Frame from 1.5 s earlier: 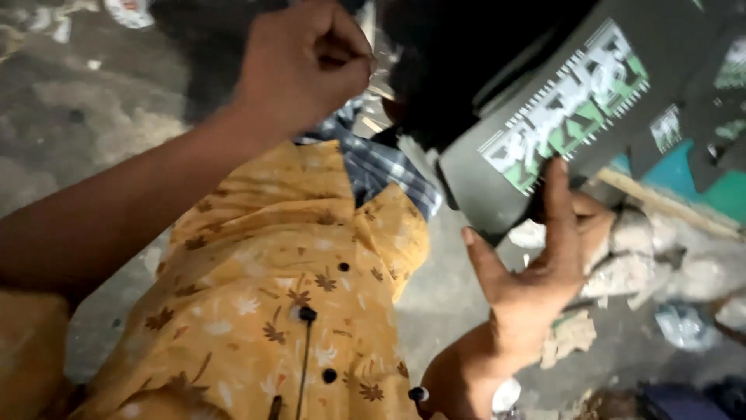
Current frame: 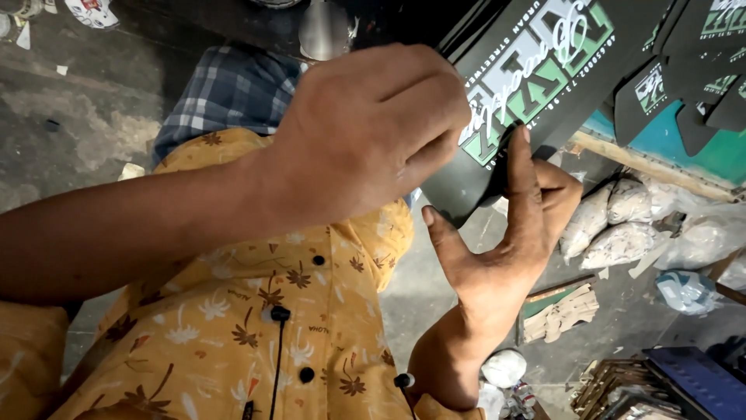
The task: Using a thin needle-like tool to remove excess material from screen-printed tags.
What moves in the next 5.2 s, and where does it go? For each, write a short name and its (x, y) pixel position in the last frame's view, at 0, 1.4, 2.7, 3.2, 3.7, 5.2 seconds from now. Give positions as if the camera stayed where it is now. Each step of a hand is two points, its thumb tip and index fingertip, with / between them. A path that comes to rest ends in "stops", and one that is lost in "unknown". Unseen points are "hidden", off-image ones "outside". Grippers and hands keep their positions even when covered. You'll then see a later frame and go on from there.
left hand: (449, 117)/(439, 122) (447, 119)/(434, 122) (442, 85)/(424, 91) (288, 47)/(282, 39) (296, 43)/(289, 36) unknown
right hand: (422, 216)/(517, 144) (421, 215)/(515, 143) (419, 217)/(513, 146) (422, 224)/(519, 165) (317, 136)/(340, 73) (328, 153)/(346, 111)

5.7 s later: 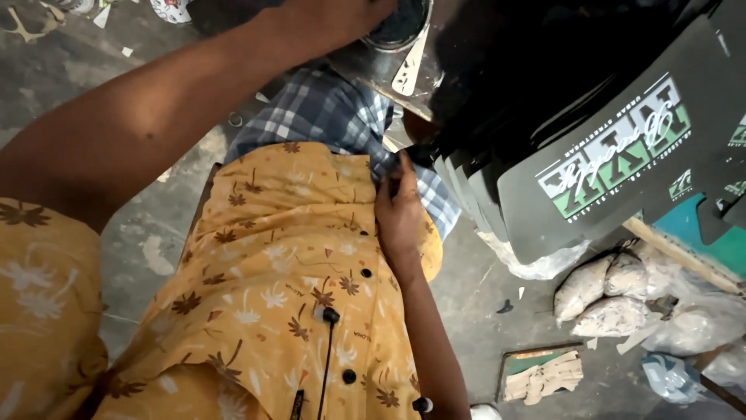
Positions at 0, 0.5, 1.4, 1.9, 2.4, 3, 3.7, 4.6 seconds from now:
thin metal needle: hidden hidden (597, 154) (600, 150) (603, 147) (601, 165) (589, 169) (530, 134)
right hand: (384, 181)/(405, 153) (396, 243)/(394, 231) (487, 243)/(518, 227) (485, 240)/(517, 226) (486, 237)/(517, 225) (487, 236)/(520, 223) (528, 265)/(543, 255) unknown

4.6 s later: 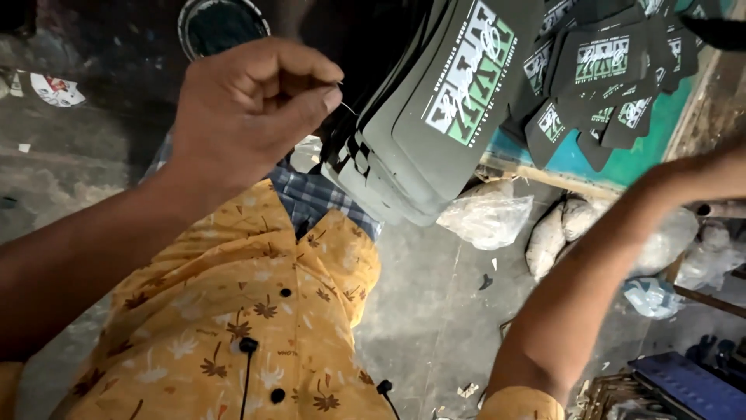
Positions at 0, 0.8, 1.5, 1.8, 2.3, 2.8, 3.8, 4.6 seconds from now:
thin metal needle: (347, 107) (389, 171) (440, 107) hidden hidden hidden hidden hidden
dark printed tag with green and white logo: (470, 76) (443, 99) (447, 113) (448, 114) (442, 111) (442, 113) (435, 120) (417, 119)
left hand: (329, 97)/(330, 83) (374, 163)/(378, 151) (430, 102)/(429, 94) (425, 100)/(430, 88) (421, 102)/(420, 101) (418, 104)/(415, 102) (209, 9)/(195, 13) (221, 50)/(218, 41)

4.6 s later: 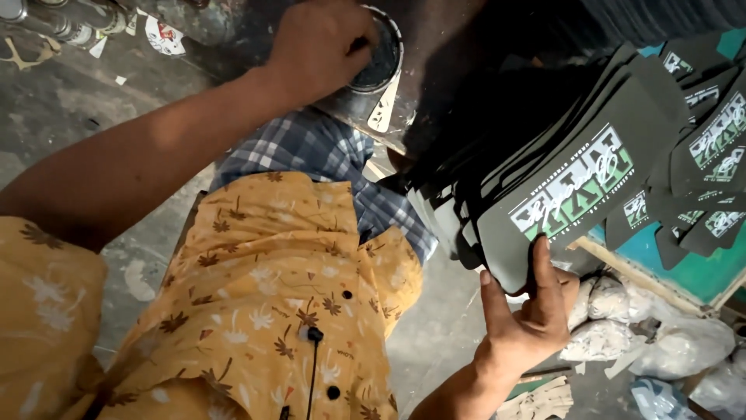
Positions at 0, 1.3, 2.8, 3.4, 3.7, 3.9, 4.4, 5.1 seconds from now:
thin metal needle: hidden hidden hidden hidden (543, 150) (418, 92) hidden hidden
left hand: (366, 49)/(368, 42) (579, 165)/(581, 165) (566, 161)/(564, 167) (575, 167)/(572, 164) (526, 135)/(526, 133) (407, 95)/(405, 84) (376, 97)/(373, 90) (368, 46)/(363, 43)

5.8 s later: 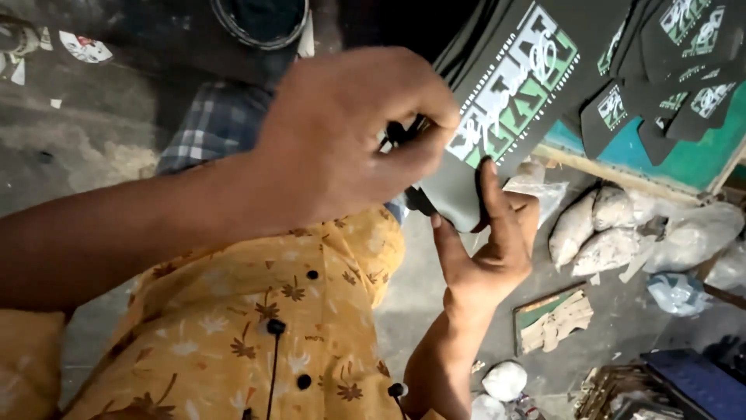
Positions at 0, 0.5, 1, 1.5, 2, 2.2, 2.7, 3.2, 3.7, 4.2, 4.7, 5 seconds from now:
left hand: (438, 124)/(434, 125) (462, 121)/(459, 125) (461, 121)/(458, 124) (463, 119)/(457, 123) (461, 125)/(461, 127) (464, 128)/(457, 133) (464, 120)/(457, 127) (465, 106)/(456, 109) (462, 108)/(452, 115) (463, 110)/(454, 115) (459, 105)/(452, 109) (464, 110)/(454, 113)

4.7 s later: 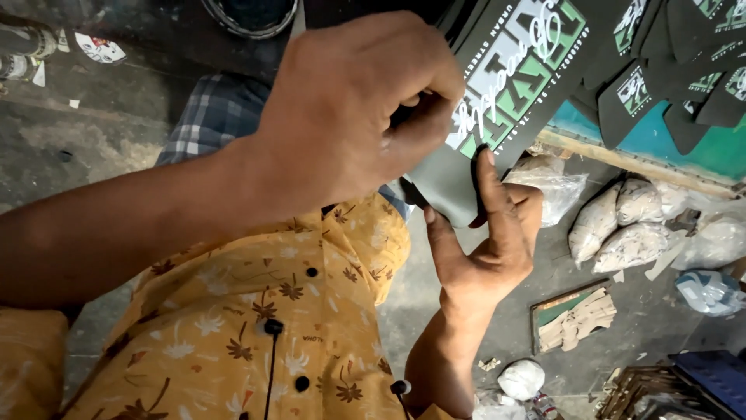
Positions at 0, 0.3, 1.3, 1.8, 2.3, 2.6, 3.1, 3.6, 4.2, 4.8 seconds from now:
dark printed tag with green and white logo: (518, 77) (520, 78) (486, 130) (484, 133) (481, 131) (481, 132) (481, 130) (482, 119) (495, 119) (492, 123)
left hand: (442, 93)/(432, 98) (448, 98)/(434, 102) (566, 64)/(569, 55) (562, 63)/(561, 60) (553, 65)/(553, 61) (558, 68)/(556, 59) (531, 52)/(537, 42) (496, 59)/(493, 51) outside outside
right hand: (427, 214)/(489, 160) (426, 216)/(489, 161) (419, 258)/(464, 202) (412, 258)/(461, 205) (412, 257)/(460, 205) (411, 257)/(460, 204) (410, 256)/(459, 204) (409, 251)/(459, 201) (413, 251)/(463, 200) (426, 248)/(469, 201)

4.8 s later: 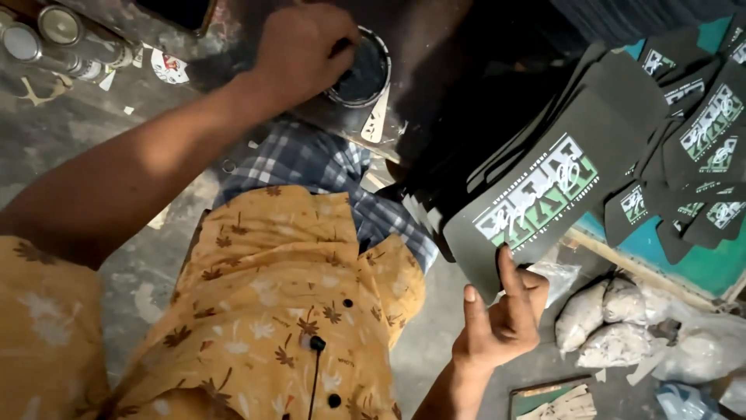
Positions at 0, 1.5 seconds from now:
left hand: (349, 52)/(349, 41) (567, 158)/(571, 156)

